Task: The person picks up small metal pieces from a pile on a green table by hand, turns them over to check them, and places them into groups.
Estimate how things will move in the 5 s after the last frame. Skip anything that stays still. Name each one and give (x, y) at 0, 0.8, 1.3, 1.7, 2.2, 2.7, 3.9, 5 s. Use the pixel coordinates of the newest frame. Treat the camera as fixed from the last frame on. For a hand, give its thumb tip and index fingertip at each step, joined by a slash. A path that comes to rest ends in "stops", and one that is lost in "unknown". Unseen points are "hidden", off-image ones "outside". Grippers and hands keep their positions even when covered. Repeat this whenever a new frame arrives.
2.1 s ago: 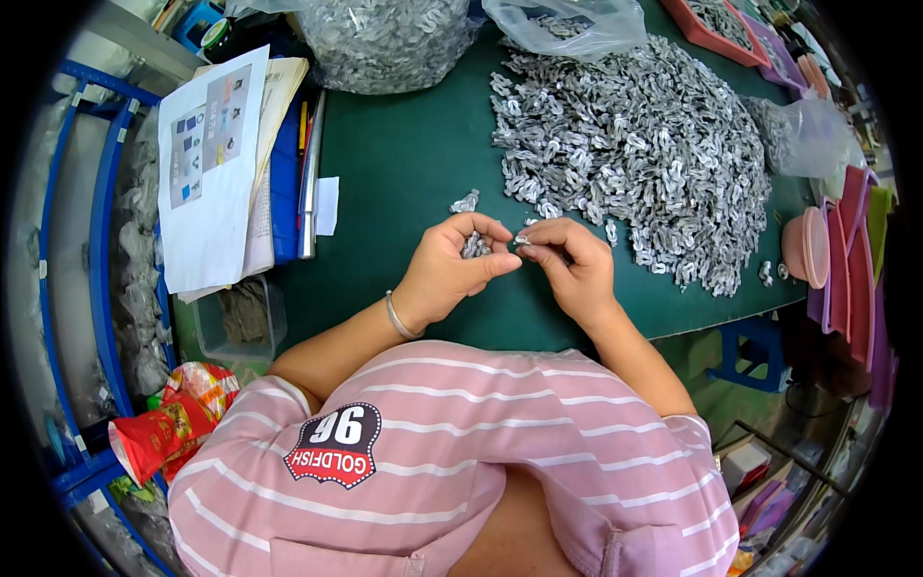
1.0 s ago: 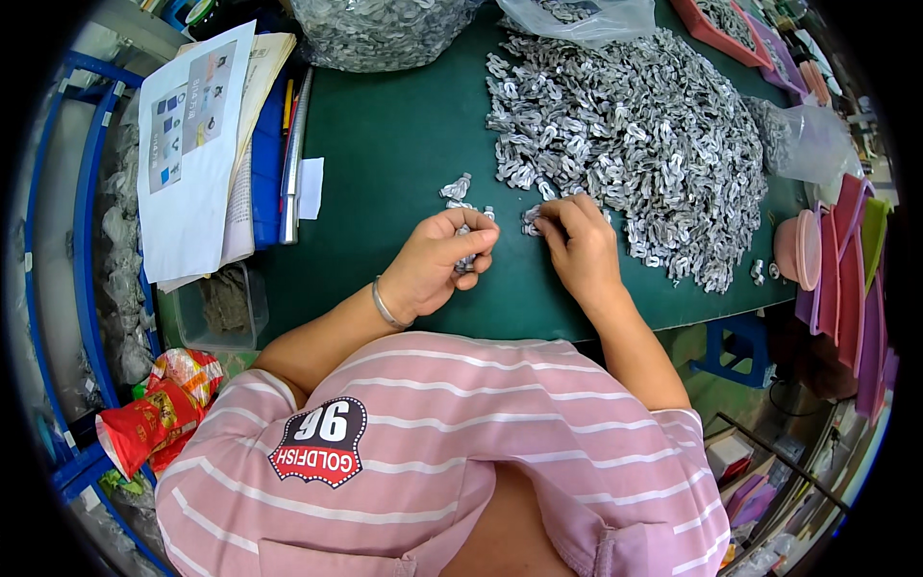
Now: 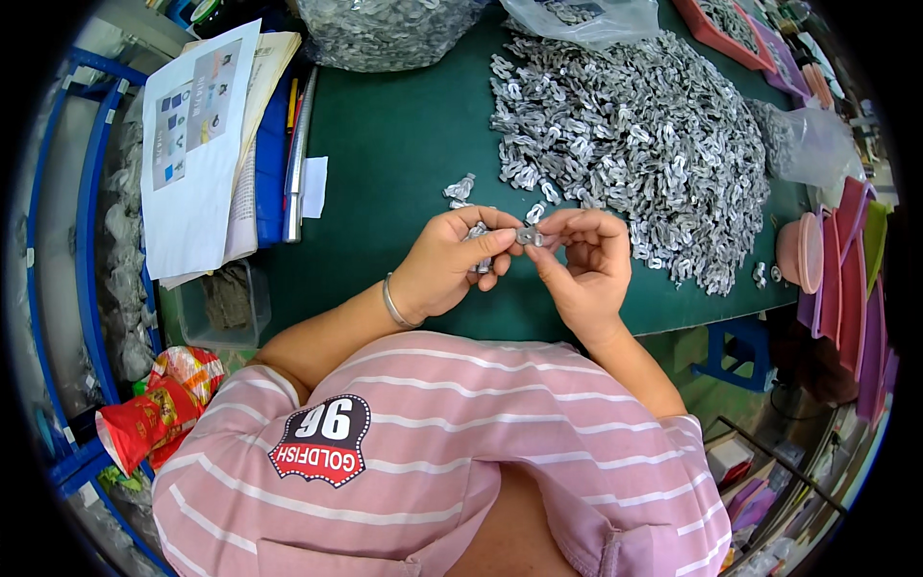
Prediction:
handful of small metal pieces: (479, 248) (471, 258) (474, 232) (469, 230) (467, 232) (471, 247) hidden (468, 224)
small silver metal piece: hidden (547, 197) (522, 235) (518, 234) (509, 236) (495, 226) hidden hidden
small silver metal piece: (535, 213) (535, 213) (535, 213) (535, 213) (535, 213) (540, 214) (552, 185) hidden
left hand: (506, 232)/(515, 228) (500, 227)/(505, 230) (512, 240)/(510, 223) (502, 229)/(506, 220) (502, 240)/(502, 217) (486, 215)/(502, 208) (540, 180)/(536, 153) (486, 185)/(499, 204)
right hand: (533, 249)/(568, 221) (568, 204)/(567, 196) (536, 233)/(527, 230) (531, 249)/(556, 221) (543, 229)/(538, 221) (550, 220)/(550, 210) (557, 198)/(564, 184) (559, 215)/(556, 201)

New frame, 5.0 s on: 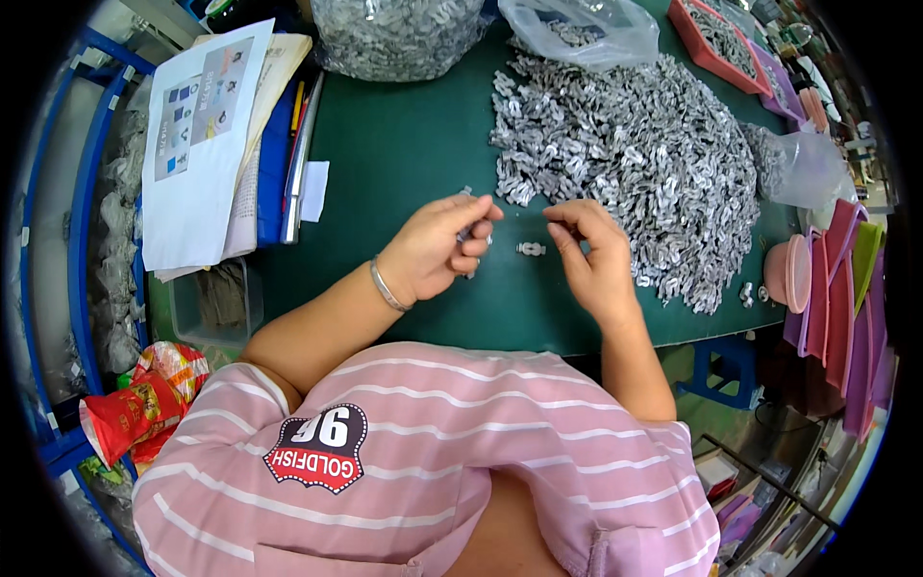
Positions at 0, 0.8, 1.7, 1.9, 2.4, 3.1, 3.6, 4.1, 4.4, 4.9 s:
handful of small metal pieces: (466, 235) (454, 253) (449, 242) (448, 255) (430, 239) (416, 234) (428, 251) (424, 241) (425, 254) (427, 245)
small silver metal piece: (531, 250) (466, 253) hidden hidden hidden hidden hidden hidden hidden hidden
small silver metal piece: hidden hidden (496, 240) (464, 249) hidden hidden hidden hidden hidden hidden
small silver metal piece: hidden hidden hidden hidden (485, 237) (472, 234) (474, 233) (441, 227) hidden hidden
small silver metal piece: (459, 200) (459, 200) (459, 200) (459, 200) (459, 200) (459, 200) (459, 200) (459, 200) (460, 207) (442, 226)
left hand: (486, 199)/(497, 218) (466, 221)/(482, 224) (478, 241)/(485, 237) (461, 219)/(479, 223) (459, 227)/(462, 233) (443, 221)/(448, 225) (437, 210)/(448, 219) (420, 214)/(437, 220) (436, 220)/(444, 224) (427, 211)/(446, 209)
right hand: (554, 232)/(552, 218) (516, 254)/(521, 246) (515, 250)/(511, 242) (508, 250)/(498, 241) (506, 246)/(505, 236) (490, 222)/(489, 218) (491, 232)/(490, 226) (479, 193)/(477, 185) (483, 207)/(486, 203) (476, 219)/(472, 211)

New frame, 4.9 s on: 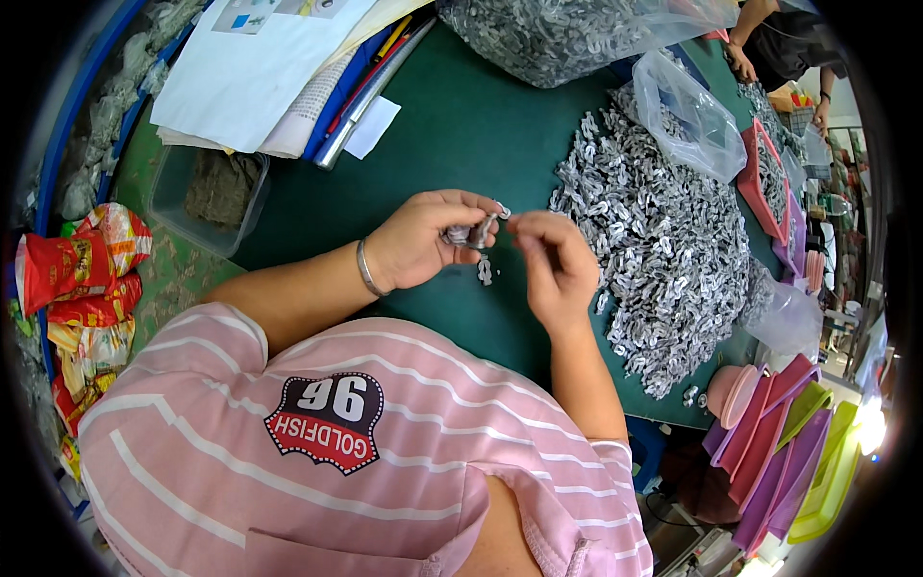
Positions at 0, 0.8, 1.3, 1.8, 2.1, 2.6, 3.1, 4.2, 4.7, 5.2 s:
handful of small metal pieces: (463, 235) (461, 226) (479, 211) (500, 194) (606, 64) hidden hidden hidden hidden hidden
handful of small metal pieces: hidden hidden hidden hidden hidden hidden hidden (511, 279) (518, 254) (515, 266)
small heap of metal pieces: hidden hidden hidden hidden (573, 197) (537, 253) (536, 292) stops
small silver metal piece: (502, 211) (502, 236) hidden hidden hidden hidden hidden hidden hidden hidden
small silver metal piece: (485, 270) (485, 270) (520, 266) (545, 188) hidden hidden hidden hidden hidden hidden
small silver metal piece: hidden hidden hidden hidden hidden hidden hidden hidden (577, 281) (547, 286)
left hand: (480, 204)/(496, 211) (495, 221)/(500, 221) (502, 243)/(498, 249) (516, 156)/(529, 170) (647, 22)/(644, 28) outside (569, 342)/(576, 326) (534, 253)/(547, 274) (537, 226)/(552, 241) (537, 293)/(546, 275)
right hand: (521, 234)/(524, 227) (524, 238)/(521, 234) (516, 267)/(524, 264) (573, 238)/(580, 221) (548, 216)/(574, 186) (516, 283)/(534, 252) (580, 263)/(590, 258) (547, 313)/(554, 308) (574, 292)/(583, 279) (554, 296)/(563, 283)

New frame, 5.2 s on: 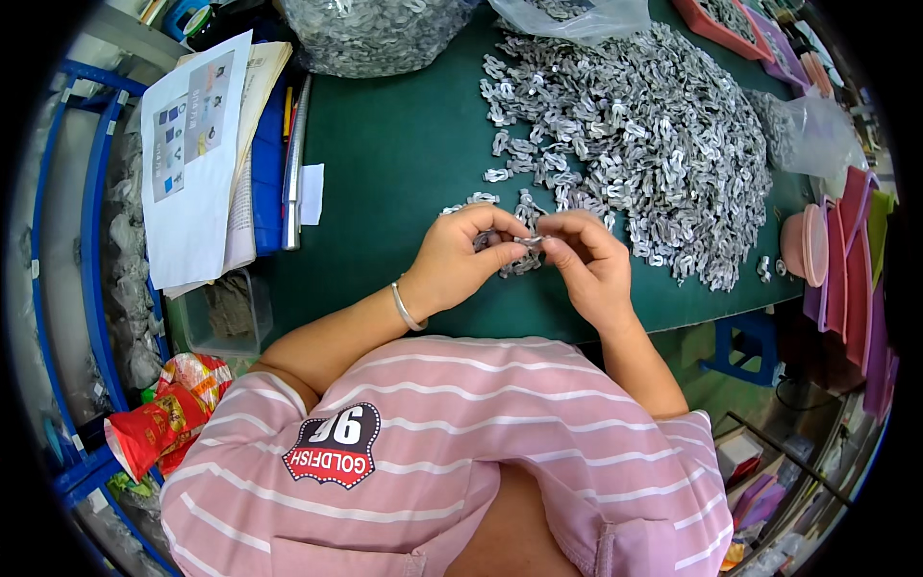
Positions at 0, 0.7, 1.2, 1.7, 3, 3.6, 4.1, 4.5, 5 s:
handful of small metal pieces: (487, 239) (499, 244) (479, 230) (482, 229) hidden (462, 247) (467, 232) (471, 221) (462, 218)
small silver metal piece: (529, 241) (510, 238) hidden hidden hidden hidden hidden hidden hidden
small silver metal piece: hidden hidden (529, 214) (529, 233) hidden hidden hidden hidden hidden
small silver metal piece: hidden hidden hidden hidden hidden hidden hidden (531, 206) (497, 222)
left hand: (523, 253)/(523, 231) (502, 222)/(513, 223) (516, 231)/(516, 225) (513, 233)/(518, 222) (501, 223)/(507, 236) (483, 201)/(487, 215) (469, 192)/(482, 208) (497, 222)/(495, 199) (478, 209)/(498, 208)
right hand: (543, 247)/(544, 229) (552, 244)/(554, 238) (541, 224)/(549, 213) (543, 244)/(547, 229) (543, 234)/(561, 213) (534, 208)/(541, 197) (549, 213)/(548, 201) (548, 208)/(543, 207) (542, 232)/(547, 222)

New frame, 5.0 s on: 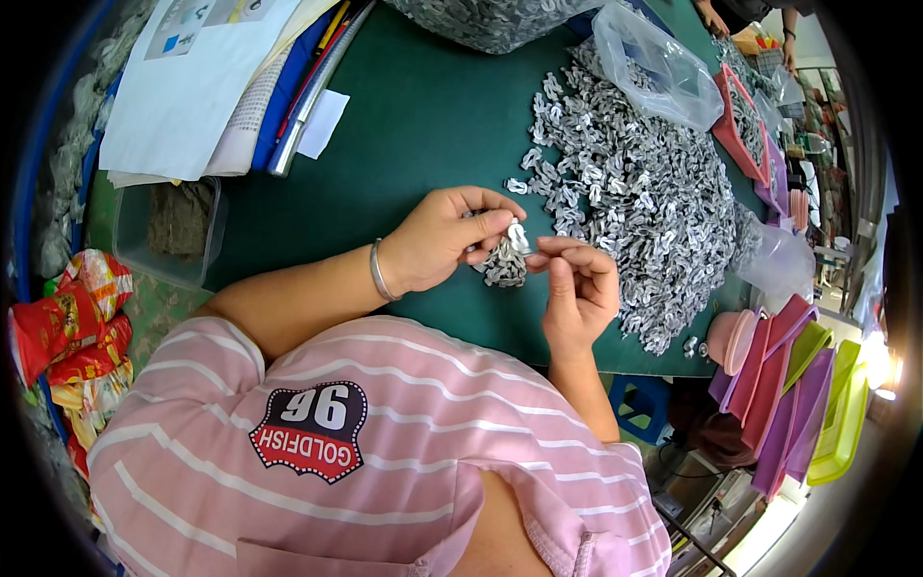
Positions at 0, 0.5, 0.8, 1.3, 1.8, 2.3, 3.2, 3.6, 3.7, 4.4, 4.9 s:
handful of small metal pieces: (477, 214) (471, 209) (477, 222) (478, 241) (471, 213) (481, 225) (459, 200) (460, 192) (466, 198) (450, 199) (469, 206)
small silver metal piece: hidden hidden hidden hidden hidden (528, 230) (491, 199) hidden hidden hidden hidden
left hand: (505, 214)/(521, 220) (501, 212)/(504, 205) (513, 239)/(514, 219) (505, 206)/(516, 220) (504, 215)/(502, 216) (518, 234)/(516, 229) (478, 168)/(491, 168) (501, 198)/(498, 182) (505, 206)/(502, 188) (467, 158)/(479, 160) (509, 220)/(511, 198)
right hand: (556, 259)/(565, 253) (516, 251)/(527, 243) (528, 251)/(535, 244) (550, 237)/(554, 232) (527, 228)/(535, 221) (538, 242)/(555, 231) (545, 213)/(542, 206) (516, 220)/(525, 213) (517, 222)/(527, 214) (516, 191)/(519, 182) (531, 213)/(531, 206)

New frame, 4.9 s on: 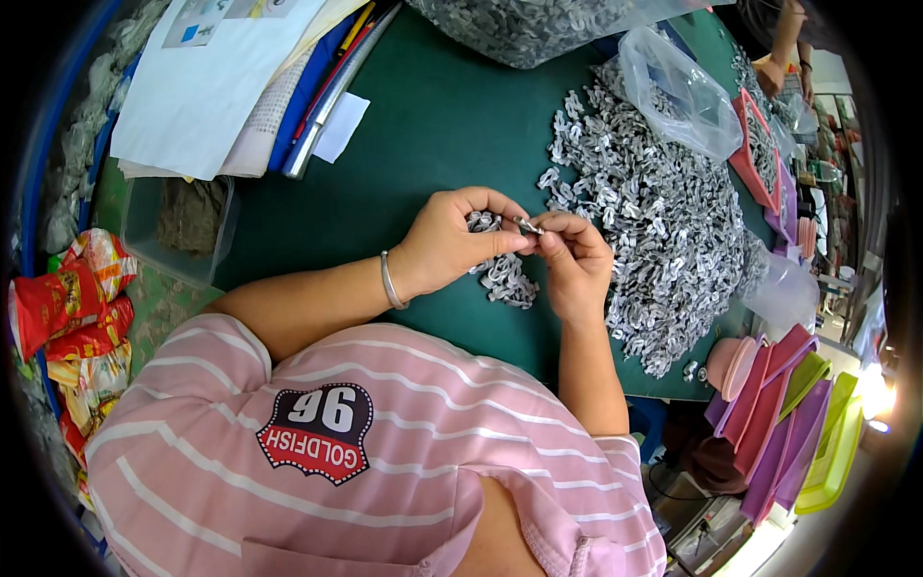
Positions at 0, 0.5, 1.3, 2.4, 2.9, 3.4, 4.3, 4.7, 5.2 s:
small heap of metal pieces: (508, 277) (508, 277) (508, 277) (508, 277) (493, 244) (525, 265) (517, 236) (525, 252) hidden
small silver metal piece: (528, 226) (499, 195) hidden hidden hidden hidden hidden hidden hidden
small silver metal piece: hidden hidden (532, 236) (553, 252) hidden hidden hidden hidden hidden
left hand: (522, 239)/(525, 216) (485, 174)/(506, 173) (477, 163)/(507, 177) (545, 253)/(548, 238) (463, 263)/(492, 215) (500, 245)/(518, 226) (484, 262)/(511, 238) (509, 269)/(527, 239) (521, 257)/(526, 248)
right hand: (544, 232)/(544, 225) (519, 234)/(519, 222) (535, 246)/(542, 239) (553, 267)/(575, 242) (505, 268)/(518, 253) (723, 270)/(729, 267) (514, 275)/(526, 250) (533, 261)/(542, 246) (544, 266)/(547, 258)

